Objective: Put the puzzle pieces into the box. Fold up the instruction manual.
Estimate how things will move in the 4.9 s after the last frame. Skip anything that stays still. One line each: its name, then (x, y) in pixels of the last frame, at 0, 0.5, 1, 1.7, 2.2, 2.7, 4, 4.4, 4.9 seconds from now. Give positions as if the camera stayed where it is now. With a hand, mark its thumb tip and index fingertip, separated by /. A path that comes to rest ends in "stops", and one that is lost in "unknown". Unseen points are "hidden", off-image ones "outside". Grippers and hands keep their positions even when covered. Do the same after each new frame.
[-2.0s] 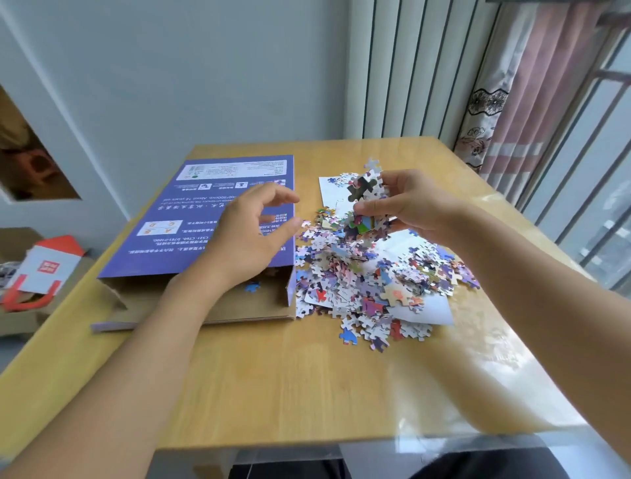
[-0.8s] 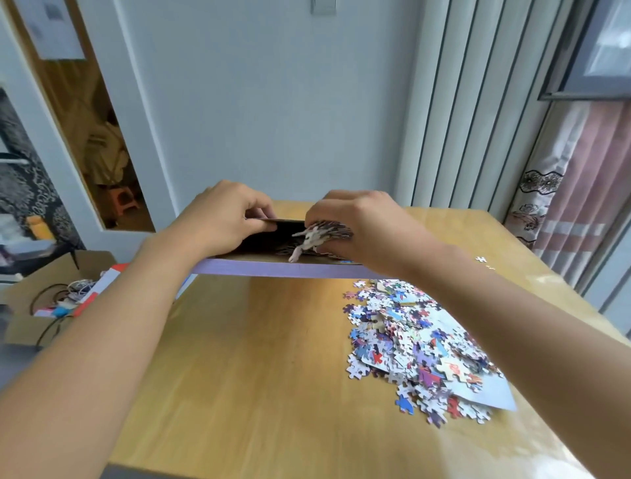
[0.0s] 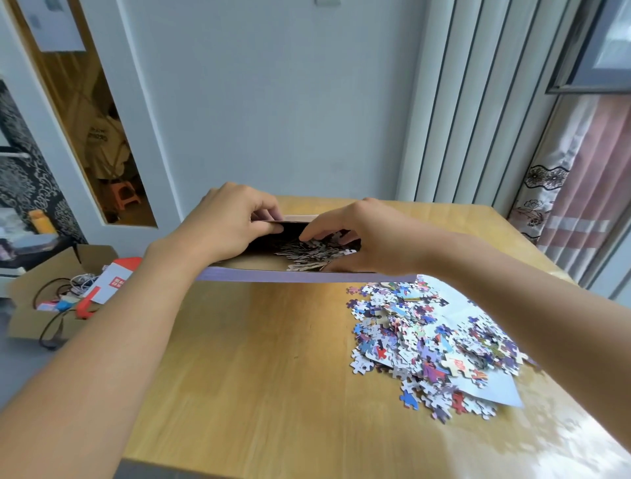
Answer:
purple puzzle box: (286, 249) (294, 231) (294, 244) (294, 248) (280, 276) (258, 272) stops
white paper sheet with faint print: (454, 326) (454, 326) (454, 326) (454, 326) (454, 326) (454, 326) (472, 294) (482, 282) (513, 217)
handful of puzzle pieces: (315, 253) (313, 235) (302, 238) hidden hidden hidden hidden hidden hidden
left hand: (281, 226)/(280, 222) (278, 209)/(279, 206) (271, 218)/(280, 216) (255, 246)/(271, 243) (226, 313)/(250, 293) (385, 257)/(377, 238) (418, 274)/(397, 251) (423, 275)/(401, 248) (425, 259)/(409, 271)
right hand: (327, 268)/(301, 237) (356, 264)/(351, 260) (303, 258)/(320, 272) (271, 258)/(289, 266) (403, 245)/(387, 247) (418, 256)/(422, 236) (463, 301)/(469, 280) (476, 253)/(484, 252) (497, 184)/(502, 193)

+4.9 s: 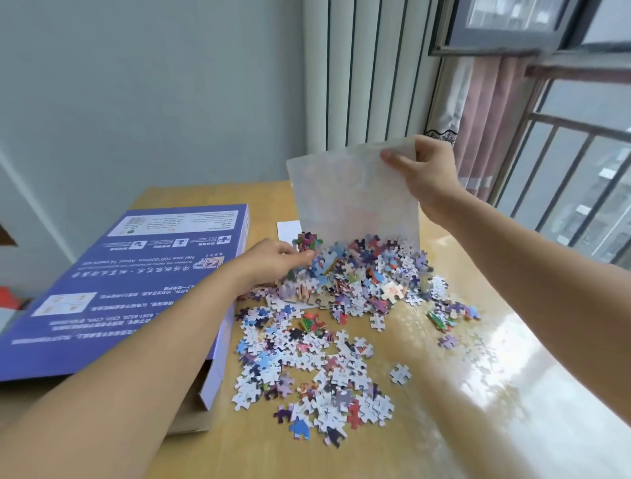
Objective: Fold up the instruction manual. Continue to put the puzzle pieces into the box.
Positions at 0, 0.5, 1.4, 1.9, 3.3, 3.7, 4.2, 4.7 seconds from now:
white paper sheet with faint print: (355, 207) (361, 131) (262, 181) (244, 184) (247, 179) (238, 235) (307, 184) (312, 212)
creased white instruction sheet: (289, 232) (289, 232) (309, 234) (318, 231) (304, 236) (296, 199) (308, 173) (310, 204)
left hand: (317, 249)/(305, 262) (317, 221)/(284, 221) (231, 202)/(229, 191) (219, 211)/(213, 199) (225, 221)/(233, 213) (209, 160)/(250, 189) (238, 164)/(258, 181) (298, 226)/(292, 213)
right hand: (379, 155)/(386, 165) (410, 71)/(411, 69) (321, 238)/(326, 212) (338, 215)/(339, 201) (358, 193)/(365, 194) (368, 195)/(371, 200) (352, 197)/(357, 197) (351, 209)/(362, 210)

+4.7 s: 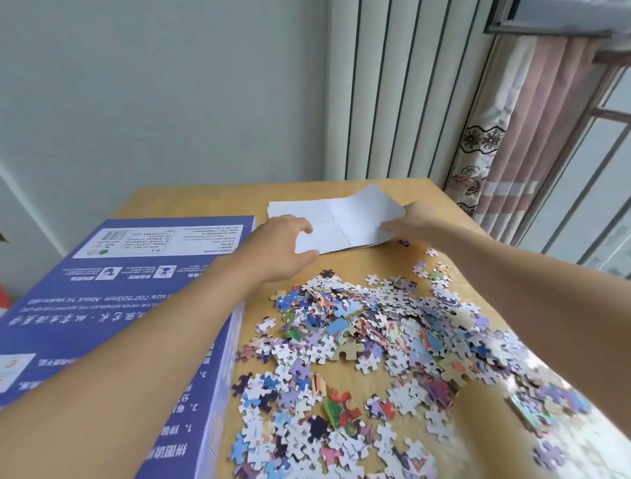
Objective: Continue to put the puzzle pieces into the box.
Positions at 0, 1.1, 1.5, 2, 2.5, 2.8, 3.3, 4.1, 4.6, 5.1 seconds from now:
purple puzzle box: (118, 306) (118, 306) (118, 306) (118, 306) (118, 306) (118, 306) (118, 306) (135, 327) (149, 288) (136, 303)
white paper sheet with faint print: (335, 229) (332, 257) stops
creased white instruction sheet: (335, 220) (331, 311) stops
pile of puzzle pieces: (365, 360) (359, 393) (357, 407) outside outside outside outside outside stops
handful of puzzle pieces: hidden hidden hidden hidden hidden (350, 403) (357, 403) (340, 343) (22, 135) outside
left hand: (318, 250)/(310, 230) (343, 303)/(284, 284) (354, 324)/(355, 293) (316, 386)/(325, 345) (382, 474)/(307, 381) outside/(307, 374) (387, 474)/(320, 377) outside/(42, 438) outside outside
right hand: (384, 224)/(396, 224) (389, 321)/(377, 300) (349, 297)/(347, 274) (372, 404)/(366, 316) (369, 462)/(377, 337) outside/(339, 353) (378, 436)/(342, 373) (336, 368)/(322, 327) outside/(43, 46) outside

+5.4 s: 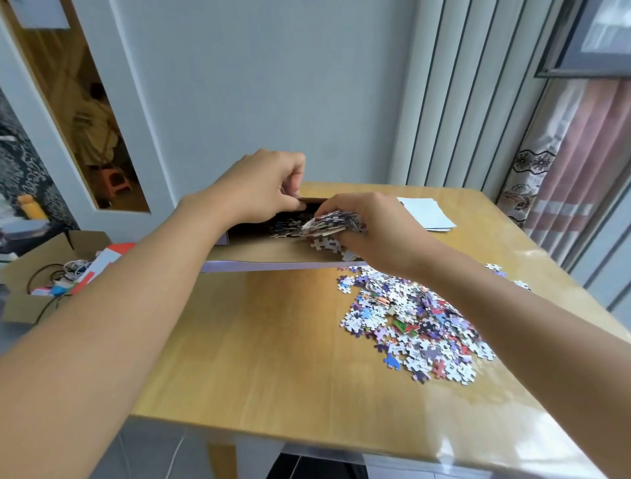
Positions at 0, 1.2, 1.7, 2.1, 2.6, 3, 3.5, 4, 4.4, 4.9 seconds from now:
purple puzzle box: (291, 237) (292, 222) (307, 233) (308, 234) (311, 238) (307, 240) (282, 253) stops
handful of puzzle pieces: (330, 229) (303, 216) (314, 226) (308, 225) (317, 235) (303, 248) hidden hidden hidden hidden
handful of puzzle pieces: hidden hidden hidden hidden hidden hidden hidden (381, 293) (379, 303) (388, 274)
left hand: (301, 208)/(289, 192) (292, 196)/(280, 186) (291, 207)/(282, 200) (289, 202)/(284, 202) (287, 212)/(286, 212) (271, 229)/(282, 224) (256, 289)/(275, 273) (324, 298)/(339, 286) (325, 297)/(339, 290) (275, 293)/(289, 267)
right hand: (346, 231)/(315, 217) (328, 217)/(319, 223) (353, 215)/(345, 232) (328, 234)/(315, 235) (379, 229)/(339, 239) (337, 263)/(306, 257) (384, 335)/(373, 260) (369, 319)/(361, 286) (378, 315)/(364, 295) (390, 283)/(383, 269)

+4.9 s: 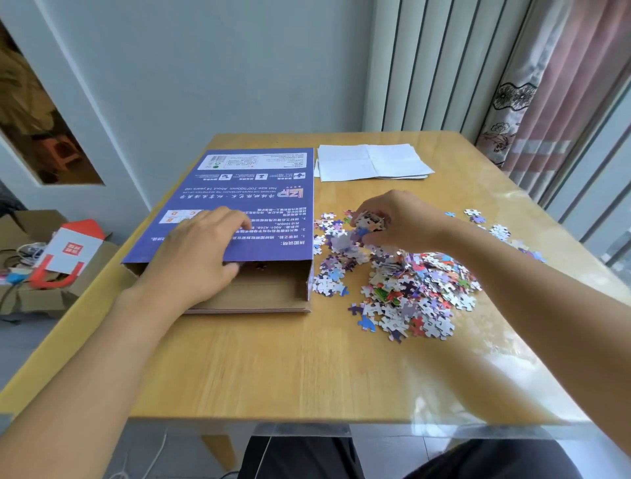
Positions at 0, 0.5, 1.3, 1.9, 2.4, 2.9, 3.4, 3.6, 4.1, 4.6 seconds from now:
purple puzzle box: (242, 217) (261, 187) (252, 175) (225, 108) (216, 88) (220, 178) (229, 207) (225, 208) stops
pile of puzzle pieces: (409, 286) (409, 286) (409, 286) (409, 286) (409, 286) (409, 286) (409, 286) (393, 278) (420, 282) (449, 275)
handful of puzzle pieces: (361, 230) (341, 97) (259, 155) hidden hidden hidden hidden hidden hidden hidden
left hand: (235, 262)/(247, 231) (240, 161)/(248, 156) (244, 125)/(258, 127) (202, 17)/(200, 22) (172, 15)/outside (212, 227)/(240, 227) (276, 247)/(259, 241) (272, 250)/(261, 243) (345, 267)/(337, 242) (439, 304)/(386, 236)
right hand: (364, 239)/(355, 224) (333, 109)/(323, 87) (271, 155)/(236, 152) (304, 57)/(323, 55) (255, 5)/outside (300, 237)/(295, 222) (313, 220)/(315, 204) (312, 247)/(303, 230) (362, 249)/(349, 226) (474, 232)/(471, 238)

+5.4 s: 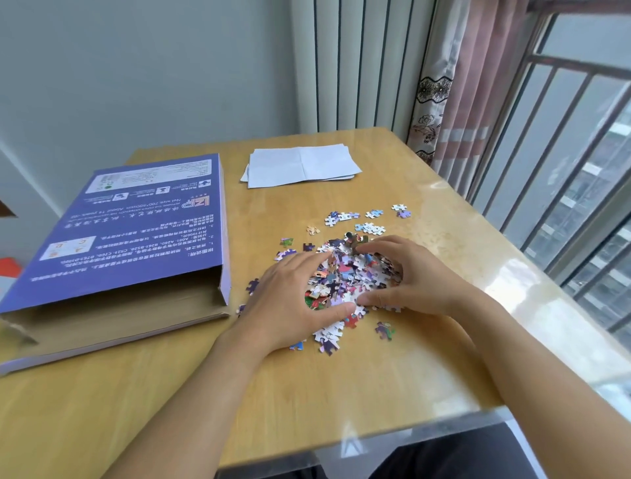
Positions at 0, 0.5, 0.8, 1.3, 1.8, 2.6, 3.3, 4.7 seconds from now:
purple puzzle box: (133, 237) (133, 237) (133, 237) (133, 237) (137, 234) (139, 216) (143, 218) (140, 253)
pile of puzzle pieces: (343, 281) (340, 281) (334, 292) (338, 295) (295, 300) stops
handful of puzzle pieces: hidden (364, 266) (361, 265) (358, 229) (300, 221) (135, 171) (143, 212) hidden
left hand: (354, 305)/(331, 251) (355, 315)/(332, 244) (354, 303)/(329, 242) (337, 273)/(322, 238) (141, 307)/(142, 248) (92, 184)/(110, 177) (89, 183)/(105, 175) (60, 308)/(99, 273)
right hand: (357, 299)/(354, 246) (351, 292)/(353, 235) (362, 280)/(357, 254) (350, 229)/(353, 202) (290, 215)/(294, 203) (130, 174)/(109, 136) (156, 221)/(128, 197) (304, 213)/(301, 207)

